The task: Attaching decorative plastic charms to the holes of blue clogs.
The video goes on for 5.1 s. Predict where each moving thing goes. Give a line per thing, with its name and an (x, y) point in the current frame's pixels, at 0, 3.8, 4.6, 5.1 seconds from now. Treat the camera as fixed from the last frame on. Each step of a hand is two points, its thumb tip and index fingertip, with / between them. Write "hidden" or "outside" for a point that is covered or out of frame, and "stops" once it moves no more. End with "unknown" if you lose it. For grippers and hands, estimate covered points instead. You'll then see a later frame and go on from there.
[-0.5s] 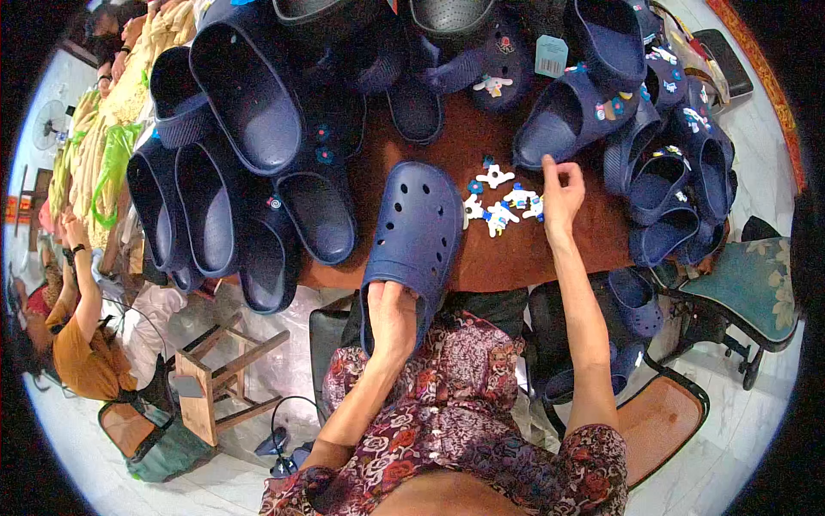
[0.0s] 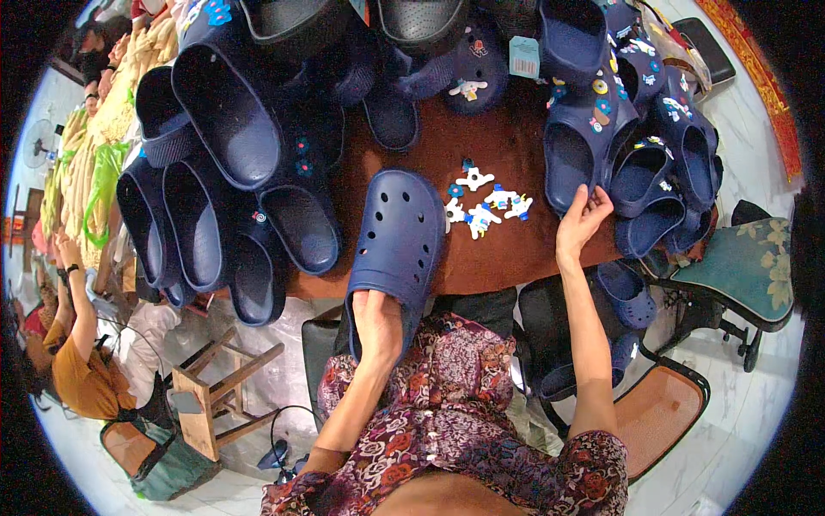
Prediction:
navy clog: (396, 252) hidden hidden (404, 276)
white cartoon dog charm: hidden (444, 244) (427, 225) (420, 218)
right hand: (579, 187)/(592, 186) (445, 247)/(440, 208) (431, 242)/(431, 209) (476, 210)/(467, 192)

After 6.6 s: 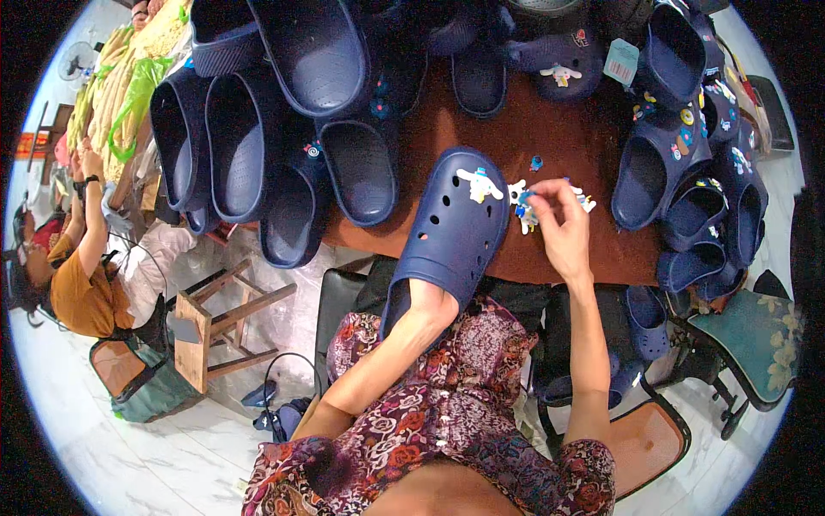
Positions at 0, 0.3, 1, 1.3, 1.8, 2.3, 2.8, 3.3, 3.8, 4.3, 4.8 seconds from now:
white cartoon dog charm: (480, 184) (486, 188) (488, 196) (464, 195) (471, 200) (466, 196) (474, 189) (477, 180) (479, 181) (492, 181) (481, 183)
blue flower charm: (526, 197) (497, 217) (497, 223) (478, 221) (485, 227) (479, 222) (484, 216) (488, 207) (492, 207) stops
white cartoon dog charm: hidden hidden hidden hidden hidden (536, 206) (535, 208) (516, 243) (492, 252) (487, 263) (487, 264)
left hand: (427, 227)/(456, 209) (431, 232)/(461, 216) (425, 247)/(457, 231) (413, 241)/(446, 227) (424, 248)/(454, 235) (420, 242)/(445, 225) (421, 237)/(445, 223) (426, 229)/(449, 214) (433, 237)/(454, 225) (431, 244)/(455, 233) (435, 264)/(455, 249)
right hand: (532, 198)/(533, 193) (504, 219)/(503, 207) (498, 227)/(507, 221) (482, 228)/(502, 206) (484, 238)/(504, 209) (532, 233)/(535, 219) (536, 218)/(550, 201) (511, 257)/(525, 237) (492, 268)/(503, 240) (491, 274)/(498, 253) (493, 266)/(497, 269)

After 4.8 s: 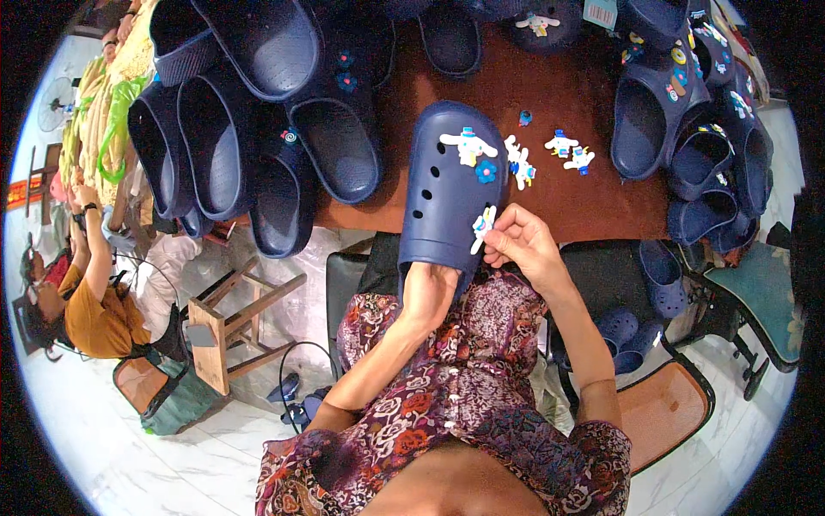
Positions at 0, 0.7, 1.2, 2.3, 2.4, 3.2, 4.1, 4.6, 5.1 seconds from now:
navy clog: (449, 196) (450, 203) (450, 208) (449, 200) (448, 200) (448, 203) (439, 213) (436, 223) (426, 227)
white cartoon dog charm: (468, 146) (467, 163) (471, 167) (462, 163) (463, 163) (471, 159) (479, 167) (487, 175) (494, 185)
blue flower charm: (486, 170) (485, 189) (486, 193) (480, 188) (481, 188) (485, 185) (489, 195) (493, 203) (498, 206)
white cartoon dog charm: (483, 228) (478, 237) (474, 236) (473, 238) (474, 238) (474, 237) (472, 243) (470, 251) (473, 252)
small round lollipop charm: (525, 117) (525, 117) (525, 117) (525, 117) (525, 117) (525, 117) (526, 120) (502, 143) (478, 162)
left hand: (430, 235)/(451, 217) (481, 251)/(460, 228) (478, 251)/(459, 230) (424, 236)/(434, 206) (423, 235)/(434, 206) (419, 224)/(438, 200) (426, 223)/(438, 202) (433, 224)/(443, 205) (443, 226)/(449, 205)
right hand: (491, 230)/(496, 233) (485, 245)/(495, 245) (478, 248)/(487, 246) (544, 130)/(540, 120) (543, 127)/(539, 117) (522, 177)/(524, 161) (530, 126)/(531, 111) (513, 145)/(507, 138) (482, 170)/(481, 158)

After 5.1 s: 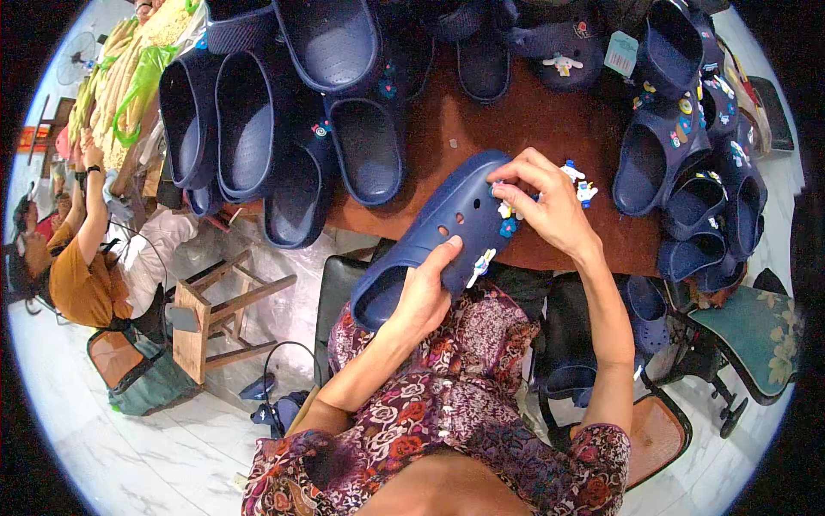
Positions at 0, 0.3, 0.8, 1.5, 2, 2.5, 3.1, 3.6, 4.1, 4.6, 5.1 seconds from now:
navy clog: (438, 239) (439, 238) (438, 242) (446, 240) (445, 249) (450, 240) (443, 238) (442, 237) (440, 232) (444, 235) (455, 233)
white cartoon dog charm: (507, 208) (514, 210) (518, 220) (509, 216) (504, 209) (496, 204) (504, 209) hidden hidden hidden (521, 214)
small round lollipop charm: (498, 183) (503, 185) (510, 197) (495, 197) (491, 196) (474, 189) (486, 195) (514, 202) (522, 216) (522, 218) (506, 200)
white cartoon dog charm: (541, 200) (541, 200) (541, 200) (541, 200) (541, 200) (541, 200) (543, 199) (482, 238) (470, 247) (472, 243) (469, 226)
left hand: (456, 239)/(461, 221) (465, 242)/(467, 221) (469, 254)/(465, 228) (455, 245)/(458, 229) (457, 247)/(460, 231) (434, 240)/(445, 227) (435, 240)/(447, 231) (456, 245)/(464, 232) (473, 254)/(469, 239) (473, 251)/(469, 234) (454, 234)/(460, 226)
right hand: (500, 191)/(499, 181) (508, 190)/(509, 165) (508, 202)/(494, 163) (510, 204)/(515, 174) (508, 201)/(520, 196) (563, 182)/(562, 173) (552, 204)/(560, 195) (497, 236)/(494, 226) (490, 245)/(492, 238) (491, 249)/(497, 236) (520, 245)/(524, 233)

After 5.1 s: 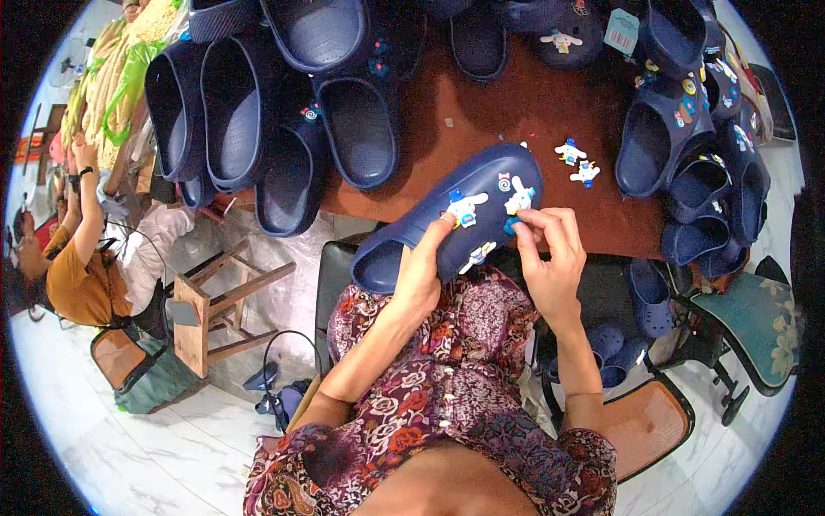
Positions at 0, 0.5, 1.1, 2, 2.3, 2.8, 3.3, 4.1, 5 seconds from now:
navy clog: (451, 217) (467, 216) (480, 220) (620, 124) (711, 50) hidden hidden hidden hidden
navy clog: (623, 362) (623, 362) (623, 362) (623, 362) (623, 362) (623, 362) (623, 362) (625, 351) (589, 249)
white cartoon dog charm: (520, 196) (525, 192) (533, 191) (624, 40) hidden hidden hidden hidden hidden
blue flower charm: (512, 226) (520, 220) (527, 218) (644, 82) hidden hidden hidden hidden hidden
white cartoon dog charm: (477, 257) (485, 254) (494, 256) (625, 140) hidden hidden hidden hidden hidden
small round lollipop charm: (504, 182) (508, 176) (513, 176) (595, 26) hidden hidden hidden hidden hidden
white cartoon dog charm: (464, 209) (470, 205) (483, 214) (586, 71) hidden hidden hidden hidden hidden
left hand: (451, 218)/(457, 210) (444, 208)/(463, 204) (449, 219)/(470, 208) (526, 245)/(541, 207) (482, 197)/(498, 184) (463, 191)/(482, 180) (455, 189)/(475, 178) (454, 186)/(474, 176) (457, 215)/(471, 204)
right hand: (519, 229)/(523, 216) (527, 227)/(554, 200) (499, 221)/(567, 183) (557, 235)/(581, 207) (692, 128)/(681, 108) unknown

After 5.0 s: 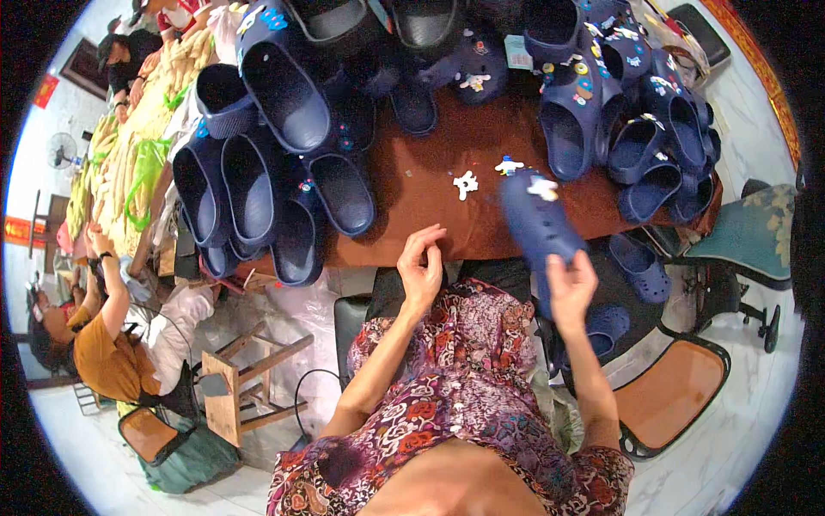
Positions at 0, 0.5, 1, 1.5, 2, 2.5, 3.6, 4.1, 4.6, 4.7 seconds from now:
navy clog: (541, 232) (427, 203) (426, 219) (423, 208) (423, 204) (408, 229) (414, 238) (437, 232) stops
white cartoon dog charm: (465, 184) (465, 184) (465, 184) (470, 186) (477, 183) (445, 212) (432, 229) (426, 224) (417, 218) (415, 220)
left hand: (431, 243)/(440, 231) (404, 246)/(402, 226) (416, 245)/(399, 223) (436, 243)/(437, 228) (408, 206)/(422, 197) (442, 226)/(437, 212) (445, 233)/(438, 223) (424, 227)/(433, 220) (448, 245)/(439, 228) (447, 250)/(439, 235)
right hand: (554, 257)/(558, 259) (418, 246)/(426, 226) (493, 201)/(490, 187) (475, 199)/(471, 177) (489, 173)/(481, 170) (454, 203)/(449, 198) (448, 224)/(446, 218) (480, 208)/(477, 197) (469, 217)/(475, 194) (471, 210)/(475, 191)

